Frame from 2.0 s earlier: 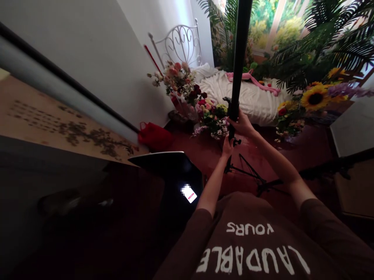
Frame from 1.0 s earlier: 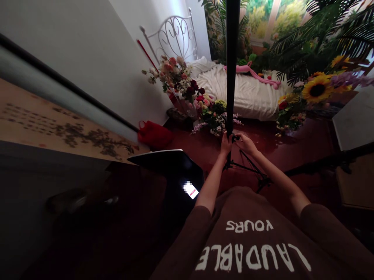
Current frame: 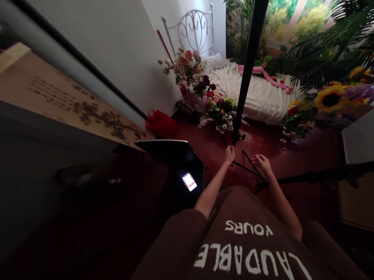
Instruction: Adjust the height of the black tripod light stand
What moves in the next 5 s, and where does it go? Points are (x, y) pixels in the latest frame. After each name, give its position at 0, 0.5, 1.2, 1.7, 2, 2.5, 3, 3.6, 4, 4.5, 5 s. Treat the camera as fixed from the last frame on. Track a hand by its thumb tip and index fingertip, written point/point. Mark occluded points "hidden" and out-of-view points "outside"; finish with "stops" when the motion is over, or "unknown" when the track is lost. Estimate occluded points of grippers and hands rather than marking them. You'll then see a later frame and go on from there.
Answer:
black tripod light stand: (313, 176) (313, 176) (341, 167) (343, 167) (343, 167) (342, 166) (341, 165) (344, 165) (346, 167) (342, 167) (340, 167)
left hand: (235, 145)/(234, 146) (290, 159)/(291, 159) (324, 179)/(326, 174) stops
right hand: (255, 155)/(255, 156) (313, 186)/(312, 186) (330, 188)/(326, 184) (336, 187)/(330, 183) (340, 186)/(330, 184) (338, 181)/(330, 186) (335, 176)/(353, 170) (336, 167)/(346, 167) outside (330, 187)/(332, 181) (326, 192)/(336, 186)

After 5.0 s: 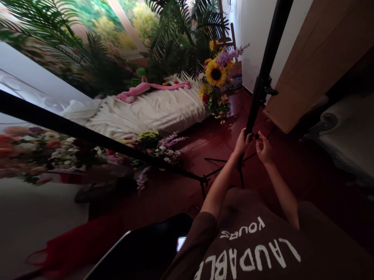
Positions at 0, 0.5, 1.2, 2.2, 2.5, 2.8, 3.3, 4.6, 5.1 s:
black tripod light stand: (144, 157) (144, 157) (144, 157) (144, 157) (140, 157) (138, 157) (135, 157) (132, 161) (135, 161)
black tripod light stand: (252, 116) (252, 115) (252, 116) (250, 132) stops
left hand: (250, 133)/(249, 128) (250, 134)/(249, 128) (250, 134)/(249, 128) (172, 174)/(175, 175) (168, 168)/(166, 166) (167, 166)/(166, 164) stops
right hand: (257, 141)/(258, 132) (258, 136)/(259, 130) (257, 131)/(254, 129) (226, 157)/(227, 155) (193, 162)/(191, 164) (178, 159)/(178, 165) (175, 168)/(171, 160) (185, 164)/(174, 160) (175, 160)/(181, 161)

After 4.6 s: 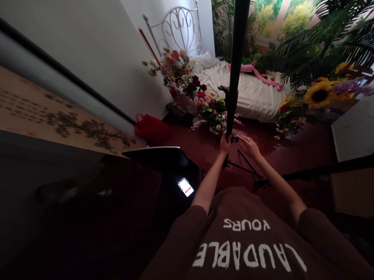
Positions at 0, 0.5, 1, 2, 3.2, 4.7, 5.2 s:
black tripod light stand: (310, 172) (310, 172) (310, 172) (337, 162) (335, 165) (332, 164) (314, 171)
left hand: (231, 135)/(229, 131) (231, 135)/(229, 131) (228, 144)/(226, 142) (317, 175)/(320, 169) (318, 176)/(319, 170) (316, 177)/(319, 171) (266, 165)/(265, 166)
right hand: (241, 145)/(238, 136) (238, 137)/(237, 140) (245, 151)/(243, 156) (325, 183)/(317, 182) (369, 161)/outside (327, 183)/(327, 181) (309, 186)/(305, 187)

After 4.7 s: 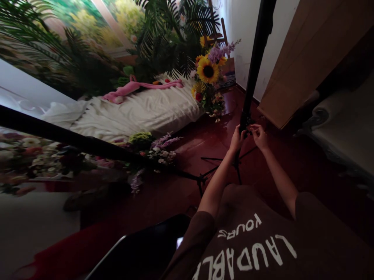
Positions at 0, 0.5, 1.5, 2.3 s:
black tripod light stand: (140, 160) (140, 160) (132, 157) (131, 156)
black tripod light stand: (245, 113) (243, 127) stops
left hand: (244, 131)/(243, 125) (217, 153)/(218, 154) (160, 167)/(159, 165) (159, 167)/(159, 164)
right hand: (251, 129)/(252, 127) (249, 138)/(248, 141) (176, 159)/(171, 167) (168, 163)/(169, 164)

